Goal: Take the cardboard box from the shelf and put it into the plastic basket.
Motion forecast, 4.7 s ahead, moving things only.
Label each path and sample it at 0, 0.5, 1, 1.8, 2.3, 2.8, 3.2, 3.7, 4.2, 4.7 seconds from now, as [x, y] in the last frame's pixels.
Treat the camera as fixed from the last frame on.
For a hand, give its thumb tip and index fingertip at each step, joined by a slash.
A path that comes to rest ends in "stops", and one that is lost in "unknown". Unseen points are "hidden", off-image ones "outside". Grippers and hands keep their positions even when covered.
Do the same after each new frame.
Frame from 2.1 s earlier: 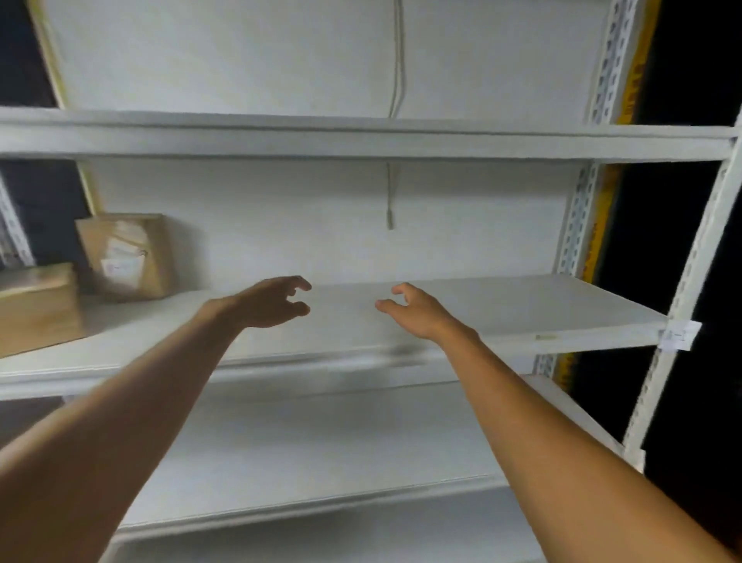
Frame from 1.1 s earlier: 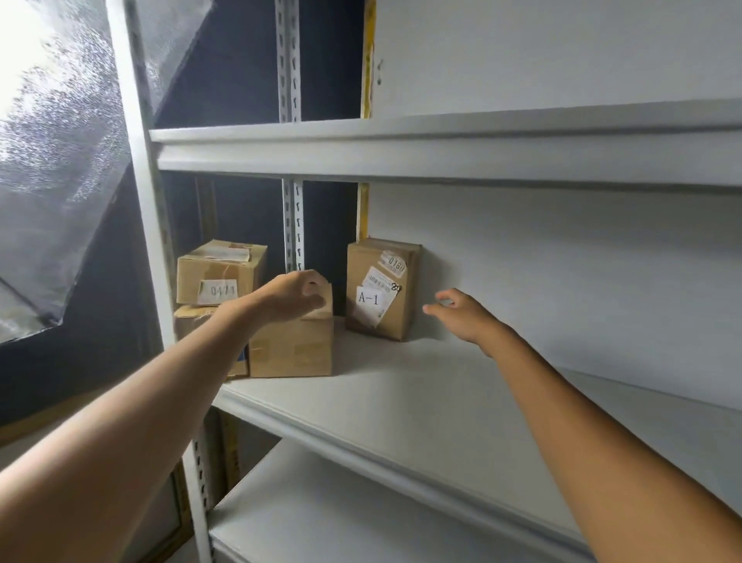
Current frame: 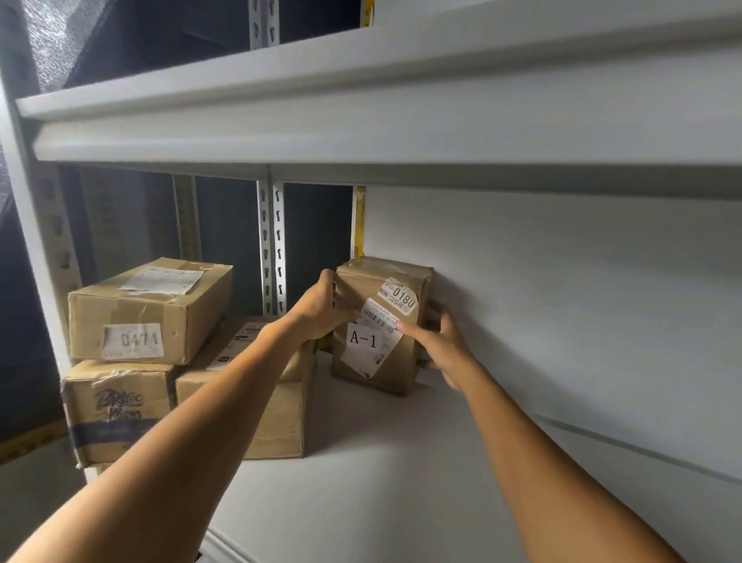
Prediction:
flat cardboard box labeled A-1 and 0180: [381, 325] [417, 343] [694, 465] hidden hidden hidden hidden hidden hidden hidden
left hand: [352, 313]/[339, 279] [391, 322]/[378, 289] [623, 405]/[634, 327] unknown
right hand: [395, 322]/[420, 300] [442, 331]/[458, 312] outside unknown

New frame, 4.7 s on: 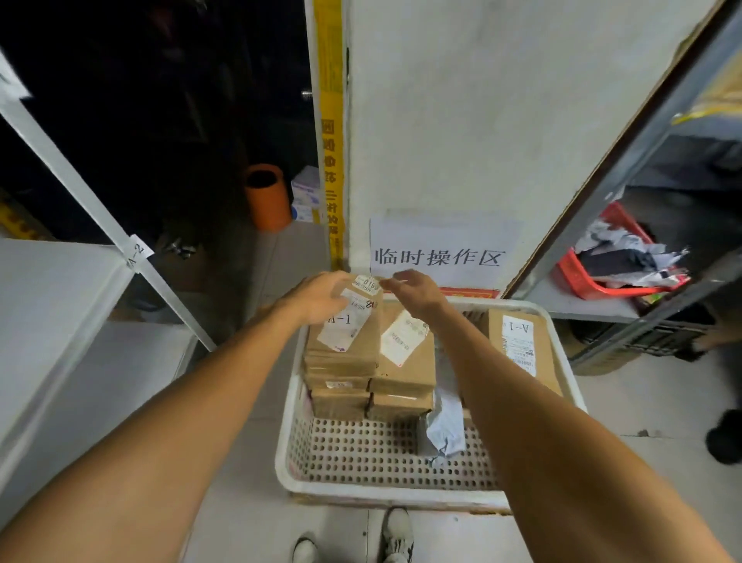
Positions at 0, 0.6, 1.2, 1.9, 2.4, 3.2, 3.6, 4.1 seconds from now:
left hand: [347, 297]/[353, 275] [317, 200]/[328, 166] [142, 337]/[146, 288] unknown
right hand: [378, 280]/[392, 279] [352, 179]/[360, 168] [230, 280]/[233, 243] unknown

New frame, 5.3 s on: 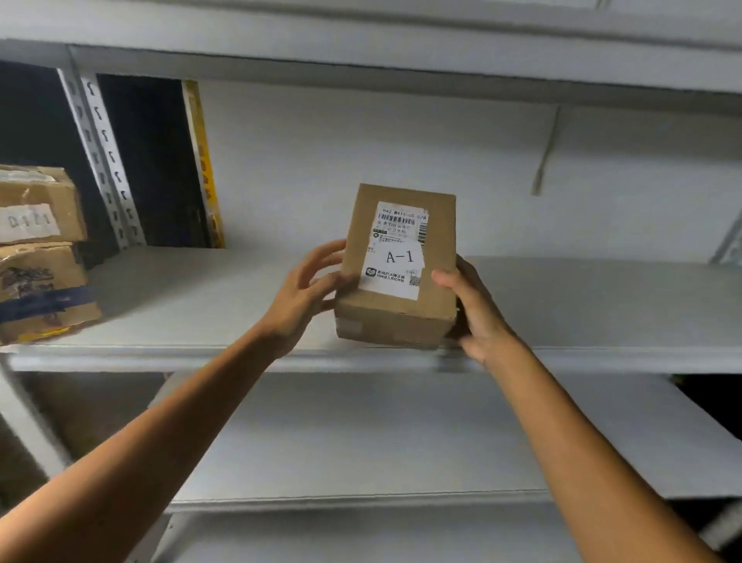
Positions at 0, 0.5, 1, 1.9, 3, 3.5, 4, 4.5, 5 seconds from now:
thick cardboard box with A-1 shipping label: [398, 265] outside outside hidden hidden hidden hidden hidden hidden
left hand: [355, 274]/[355, 244] [719, 469]/[676, 375] outside unknown
right hand: [429, 274]/[430, 253] outside unknown

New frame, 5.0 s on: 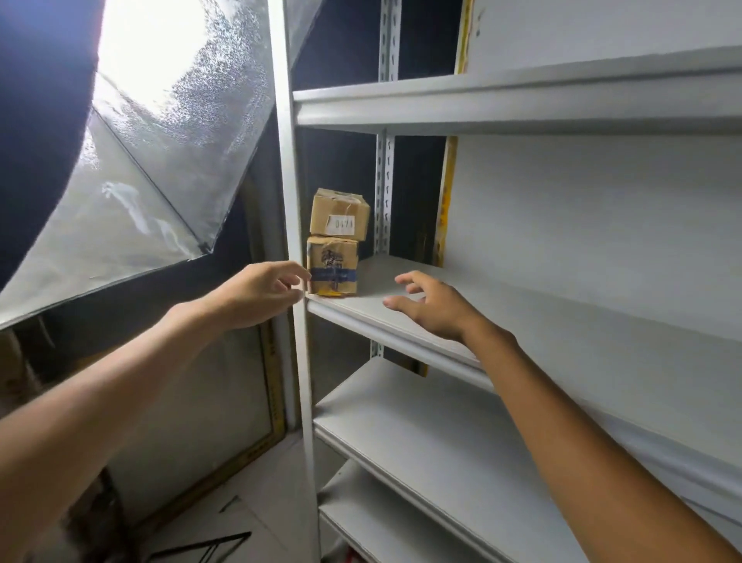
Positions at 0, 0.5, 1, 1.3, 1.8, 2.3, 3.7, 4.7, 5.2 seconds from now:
narrow taped cardboard box labeled 0474: [340, 215] [340, 215] [342, 214] [348, 209] [443, 252] [562, 308] hidden hidden hidden
left hand: [303, 293]/[314, 278] [309, 238]/[310, 212] [318, 228]/[320, 203] [328, 232]/[329, 208] [407, 270]/[398, 249] [521, 330]/[526, 298] unknown
right hand: [384, 295]/[394, 276] [372, 225]/[376, 220] [357, 196]/[351, 213] [367, 202]/[362, 209] [468, 266]/[467, 254] [570, 348]/[597, 323] unknown

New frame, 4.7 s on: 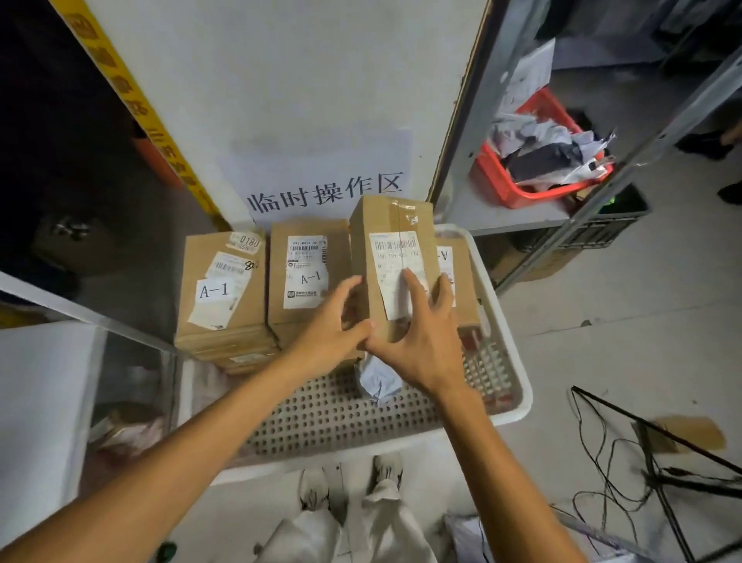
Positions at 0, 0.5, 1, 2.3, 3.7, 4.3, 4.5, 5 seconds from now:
narrow taped cardboard box labeled 0474: [394, 265] [377, 267] [377, 282] hidden hidden hidden hidden hidden
left hand: [376, 320]/[366, 270] [373, 308]/[386, 290] [373, 310]/[379, 306] outside unknown
right hand: [358, 331]/[408, 271] [358, 313]/[384, 283] [355, 325]/[384, 290] [32, 324]/[51, 246] unknown

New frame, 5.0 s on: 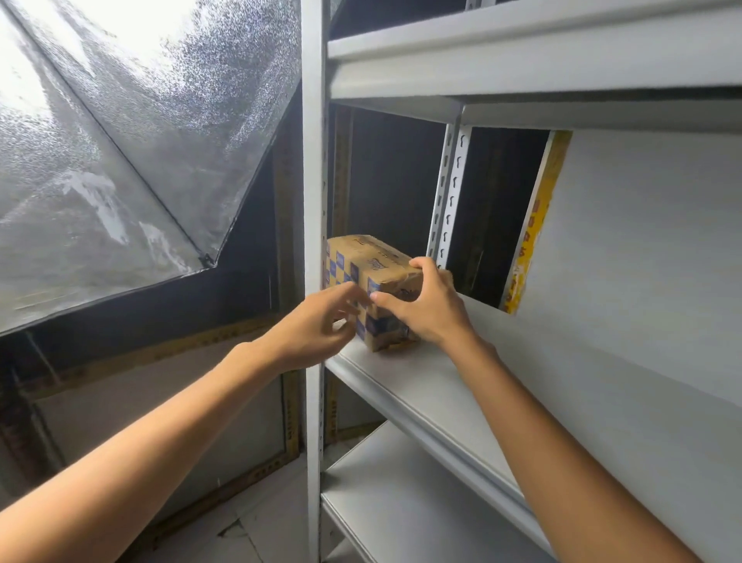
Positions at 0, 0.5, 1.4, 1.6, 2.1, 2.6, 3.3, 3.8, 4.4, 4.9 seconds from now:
blue checkered cardboard box: [373, 290] [392, 299] [672, 424] outside hidden hidden hidden hidden hidden hidden
left hand: [355, 320]/[369, 305] [362, 344]/[373, 319] [594, 431]/[594, 414] outside unknown
right hand: [373, 295]/[409, 262] [406, 305]/[444, 283] outside outside unknown

